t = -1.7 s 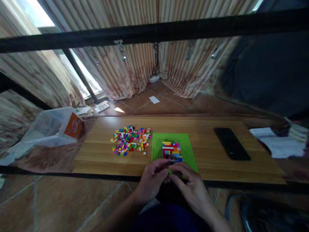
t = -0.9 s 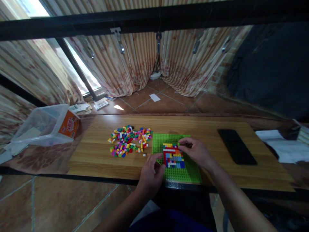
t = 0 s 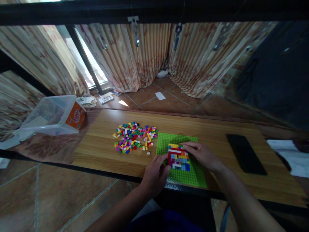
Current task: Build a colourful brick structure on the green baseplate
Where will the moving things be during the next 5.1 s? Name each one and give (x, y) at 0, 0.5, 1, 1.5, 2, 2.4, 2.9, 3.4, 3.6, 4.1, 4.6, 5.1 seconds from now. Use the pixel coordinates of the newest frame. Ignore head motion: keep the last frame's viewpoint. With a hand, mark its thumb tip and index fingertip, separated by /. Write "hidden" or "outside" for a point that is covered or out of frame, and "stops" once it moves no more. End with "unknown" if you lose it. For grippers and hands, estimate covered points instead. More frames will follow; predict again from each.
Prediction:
dark green brick: hidden hidden hidden hidden hidden hidden hidden hidden hidden (156, 169) (174, 174) (186, 167)
red brick: hidden hidden hidden hidden hidden hidden hidden hidden hidden hidden (166, 171) (173, 164)
light pink brick: hidden hidden hidden hidden hidden hidden hidden hidden hidden (153, 165) (170, 170) (176, 163)
left hand: (168, 167)/(171, 157) (170, 169)/(170, 156) (170, 167)/(170, 155) (172, 164)/(172, 152) (122, 152)/(123, 143) (112, 150)/(118, 142) (117, 155)/(122, 145) (123, 154)/(127, 148) (124, 155)/(126, 150) (158, 174)/(153, 167) (172, 175)/(169, 169) (179, 168)/(178, 168)
right hand: (183, 146)/(179, 147) (182, 144)/(179, 146) (185, 143)/(180, 145) (195, 156)/(193, 151) (187, 161)/(187, 154) (187, 161)/(188, 154) (187, 162)/(188, 154) (187, 162)/(187, 154) (188, 161)/(188, 153) (158, 171)/(156, 167) (175, 178)/(171, 176) (189, 168)/(183, 166)

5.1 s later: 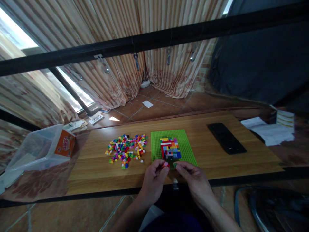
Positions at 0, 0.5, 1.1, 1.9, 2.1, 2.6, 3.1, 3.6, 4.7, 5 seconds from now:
dark green brick: (175, 165) (178, 139) (173, 138) hidden hidden hidden hidden hidden hidden hidden
red brick: (163, 166) (149, 166) (151, 166) (149, 165) (148, 166) (161, 157) (174, 149) (176, 139) (176, 140) hidden
light pink brick: (166, 164) (152, 163) stops
left hand: (169, 168)/(169, 168) (152, 167)/(153, 166) stops
right hand: (177, 165)/(173, 165) (180, 139)/(177, 139) (176, 138)/(173, 139) (177, 141)/(175, 139) (161, 161)/(158, 159) (154, 165)/(151, 166) (176, 153)/(173, 151) (178, 139)/(175, 140) (177, 139)/(175, 141) (178, 139)/(176, 139)

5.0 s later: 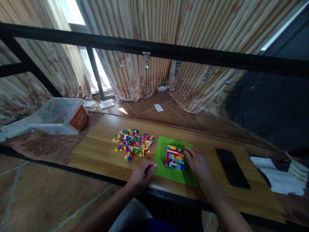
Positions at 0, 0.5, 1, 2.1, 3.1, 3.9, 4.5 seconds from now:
light pink brick: (155, 165) (156, 167) (156, 166) (182, 152) (182, 149) (181, 150) hidden
right hand: (186, 151)/(184, 150) (157, 168)/(154, 165) (158, 170)/(154, 168) (183, 152)/(181, 152) (184, 149)/(186, 148) (182, 149)/(181, 150) (170, 170)/(167, 165)

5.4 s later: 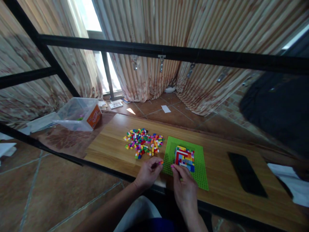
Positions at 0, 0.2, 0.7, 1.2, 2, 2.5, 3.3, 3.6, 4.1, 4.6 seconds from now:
hot pink brick: (172, 166) (197, 164) (193, 152) (193, 152) (196, 150) (192, 150) hidden hidden hidden hidden
green brick: hidden hidden hidden hidden hidden hidden hidden hidden (164, 164) (194, 156)
right hand: (174, 170)/(171, 167) (199, 166)/(195, 165) (196, 152)/(193, 154) (195, 153)/(193, 155) (198, 149)/(195, 150) (193, 149)/(191, 150) (169, 166)/(166, 161) (164, 164)/(162, 163) (166, 166)/(162, 164) (196, 157)/(194, 158)

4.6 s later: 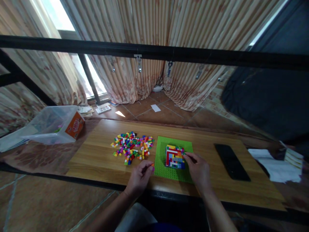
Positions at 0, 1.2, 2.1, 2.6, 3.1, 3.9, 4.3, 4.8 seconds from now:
right hand: (185, 155)/(184, 155) (183, 151)/(182, 151) (184, 150)/(184, 150) (185, 150)/(185, 149) (182, 151)/(183, 148) (185, 151)/(186, 148) (155, 169)/(152, 166) (159, 168)/(155, 166)

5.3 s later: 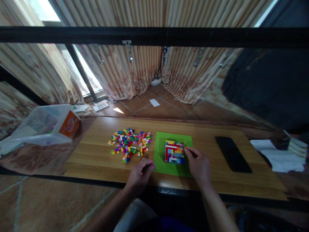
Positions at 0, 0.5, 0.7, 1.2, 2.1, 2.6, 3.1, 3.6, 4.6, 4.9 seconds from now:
magenta brick: (153, 165) (153, 165) (153, 165) (153, 165) (153, 164) (153, 166) (153, 166) (185, 152) (181, 149) hidden
right hand: (186, 149)/(184, 149) (183, 147)/(183, 143) (183, 148)/(184, 143) (187, 147)/(187, 145) (182, 146)/(182, 145) (188, 152)/(186, 150) (155, 170)/(151, 165) (188, 155)/(187, 152) (182, 154)/(180, 149) (184, 156)/(180, 150)

